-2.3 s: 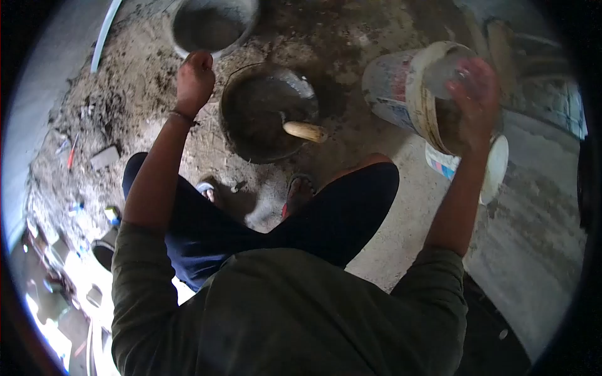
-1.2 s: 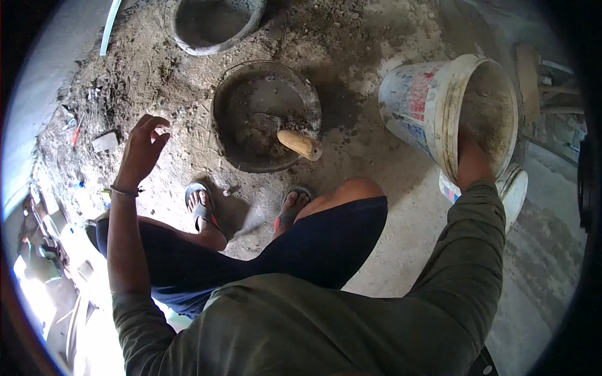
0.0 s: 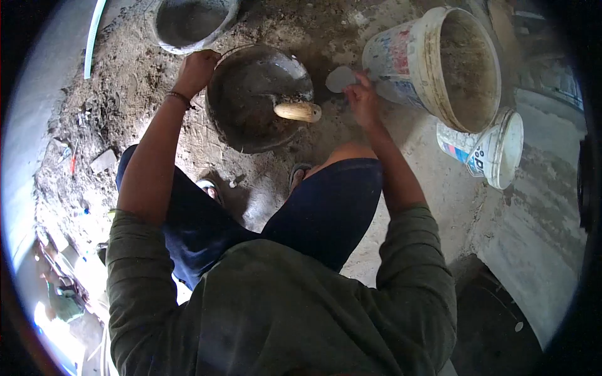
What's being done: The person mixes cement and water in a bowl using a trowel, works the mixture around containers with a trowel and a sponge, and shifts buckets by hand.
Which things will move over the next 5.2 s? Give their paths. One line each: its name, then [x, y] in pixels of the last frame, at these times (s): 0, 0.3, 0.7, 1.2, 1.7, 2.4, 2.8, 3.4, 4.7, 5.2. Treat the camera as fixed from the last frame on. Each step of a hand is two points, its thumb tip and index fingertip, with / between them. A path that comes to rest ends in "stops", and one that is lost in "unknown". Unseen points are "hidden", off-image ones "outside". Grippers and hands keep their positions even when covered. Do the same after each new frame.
trowel with wooden handle: [278, 108] [278, 108] [275, 109] [269, 68] [262, 76] [251, 80] [246, 85] [246, 64] [304, 44] [240, 87]
left hand: [216, 58]/[217, 59] [214, 60]/[216, 59] [225, 54]/[223, 58] [223, 57]/[226, 62] [226, 60]/[228, 58] [215, 78]/[212, 81] [217, 67]/[214, 72] [212, 70]/[214, 85] [222, 75]/[227, 67] [218, 72]/[220, 71]
right hand: [347, 88]/[347, 86] [344, 95]/[348, 83] [285, 125]/[283, 103] [263, 46]/[272, 49] [253, 58]/[258, 60] [246, 69]/[248, 72] [237, 77]/[242, 81] [238, 50]/[247, 50] outside/[316, 10] [223, 91]/[232, 93]

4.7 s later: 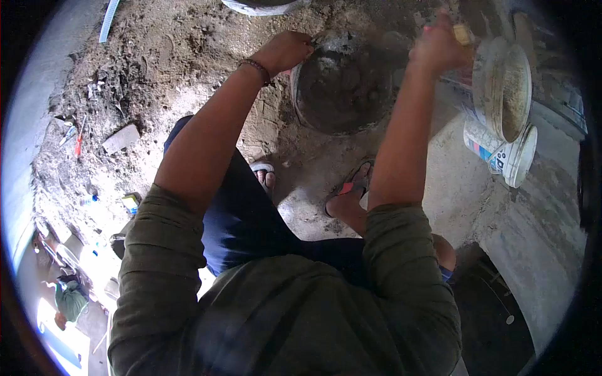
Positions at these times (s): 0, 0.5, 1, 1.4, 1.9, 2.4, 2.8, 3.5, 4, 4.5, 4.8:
trowel with wooden handle: [414, 45] [338, 67] [346, 75] [356, 57] [337, 52] [348, 48] [374, 46] [337, 56] [348, 61] [331, 79] [345, 61]
black cement mixing bucket: [344, 82] [341, 84] [338, 82] [336, 84] [329, 82] [325, 83] [328, 84] [323, 84] [325, 85] [324, 85] [318, 85]
left hand: [309, 48]/[310, 40] [310, 44]/[305, 44] [299, 52]/[294, 47] [330, 38]/[314, 35] [281, 48]/[275, 55] [304, 34]/[312, 27] [300, 35]/[312, 24] [295, 34]/[297, 27] [292, 36]/[288, 32] [294, 35]/[296, 29] [283, 38]/[270, 52]
right hand: [447, 15]/[447, 27] [335, 69]/[347, 74] [358, 70]/[364, 74] [362, 54]/[367, 59] [350, 38]/[354, 44] [361, 36]/[366, 41] [392, 35]/[397, 42] [358, 45]/[360, 50] [368, 45]/[375, 49] [339, 67]/[342, 69] [358, 37]/[362, 42]

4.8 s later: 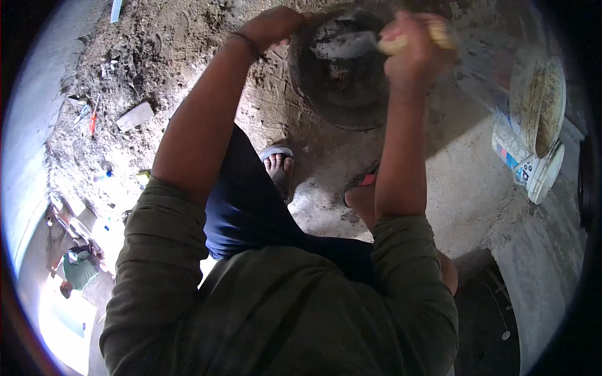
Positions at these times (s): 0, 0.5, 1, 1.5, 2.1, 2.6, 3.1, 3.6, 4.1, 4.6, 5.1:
trowel with wooden handle: [378, 44] [394, 40] [382, 31] [347, 41] [344, 55] [368, 64] [325, 50] [337, 38] [333, 41] [325, 50] [332, 61]
black cement mixing bucket: [345, 69] [347, 69] [336, 65] [340, 73] [327, 68] [334, 71] [325, 68] [323, 69] [326, 67] [321, 70] [319, 73]
left hand: [307, 15]/[293, 29] [332, 20]/[320, 13] [292, 29]/[282, 36] [321, 20]/[303, 21] [279, 39]/[273, 48] [320, 11]/[313, 4] [281, 18]/[274, 18] [278, 25]/[272, 28] [259, 43]/[265, 33] [272, 28]/[260, 30] [267, 40]/[256, 52]
right hand: [394, 18]/[399, 25] [422, 32]/[427, 39] [401, 22]/[408, 29] [367, 17]/[375, 14] [360, 50]/[368, 49] [391, 58]/[397, 62] [329, 14]/[343, 19] [361, 13]/[370, 16] [338, 23]/[344, 25] [336, 29]/[338, 30] [339, 55]/[347, 61]

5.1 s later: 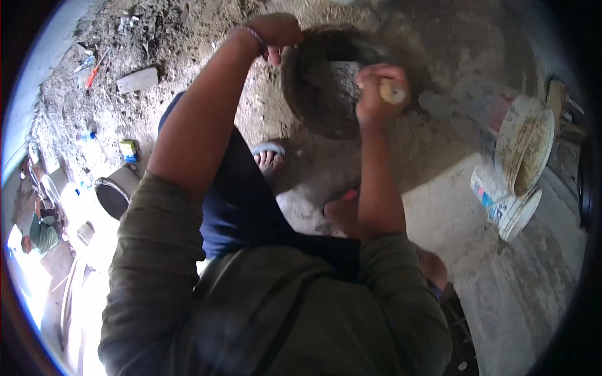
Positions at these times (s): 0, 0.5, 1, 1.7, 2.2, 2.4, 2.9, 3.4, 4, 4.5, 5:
trowel with wooden handle: [359, 72] [364, 81] [409, 80] [375, 129] [345, 121] [345, 108] [393, 104] [417, 137] [438, 10] outside [466, 75]
black cement mixing bucket: [339, 82] [339, 81] [347, 83] [344, 93] [352, 90] [349, 81] [352, 78] [353, 81] [351, 81] stops
left hand: [301, 39]/[287, 46] [285, 38]/[288, 41] [313, 32]/[295, 40] [321, 41]/[307, 47] [325, 37]/[311, 41] [315, 33]/[301, 35] [311, 33]/[299, 35] [313, 31]/[302, 33] [315, 32]/[308, 34] [311, 29]/[305, 29] [310, 32]/[302, 33]
right hand: [367, 69]/[373, 76] [381, 73]/[389, 74] [435, 77]/[443, 73] [381, 144]/[383, 143] [353, 146]/[352, 143] [356, 123]/[342, 121] [405, 128]/[387, 124] [417, 168]/[433, 145] [433, 11]/[432, 16] outside [477, 99]/[470, 99]

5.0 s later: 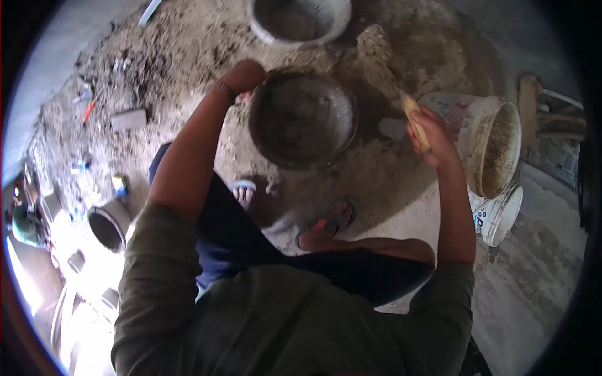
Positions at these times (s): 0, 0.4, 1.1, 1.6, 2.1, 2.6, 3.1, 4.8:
trowel with wooden handle: [401, 92] [341, 139] [336, 138] [365, 125] [325, 103] [318, 109] [339, 112] [313, 137]
right hand: [413, 112]/[409, 114] [352, 154]/[351, 152] [344, 162]/[346, 143] [373, 154]/[376, 127] [343, 117]/[334, 107] [345, 128]/[330, 115] [361, 125]/[357, 120] [337, 147]/[311, 147]

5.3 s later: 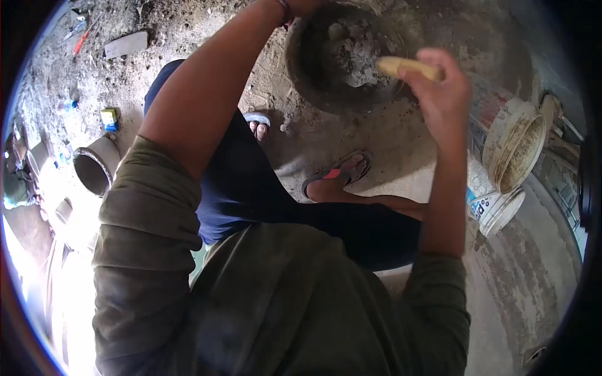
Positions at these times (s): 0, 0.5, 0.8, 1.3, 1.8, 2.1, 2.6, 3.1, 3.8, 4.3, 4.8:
trowel with wooden handle: [377, 64] [393, 55] [413, 55] [362, 27] [338, 43] [396, 37] [394, 47] [354, 40] [397, 41] [357, 37] [429, 77]
black cement mixing bucket: [345, 57] [345, 57] [347, 57] [343, 57] [337, 55] [364, 63] [360, 54] [354, 52] [354, 55] [338, 55] [345, 56]
left hand: [297, 12]/[284, 12] [308, 7]/[299, 7] [313, 7]/[307, 9] [309, 6]/[302, 7] [307, 10]/[297, 5] [372, 8]/[360, 1] [327, 8]/[332, 1] outside outside [358, 6]/[351, 2] [361, 18]/[361, 11]
right hand: [407, 68]/[422, 53] [447, 41]/[466, 52] [471, 42]/[472, 49] [390, 20]/[393, 24] [343, 36]/[350, 36] [424, 22]/[433, 24] [424, 32]/[423, 39] [359, 30]/[369, 34] [425, 35]/[427, 40] [373, 34]/[380, 37] [483, 94]/[484, 101]

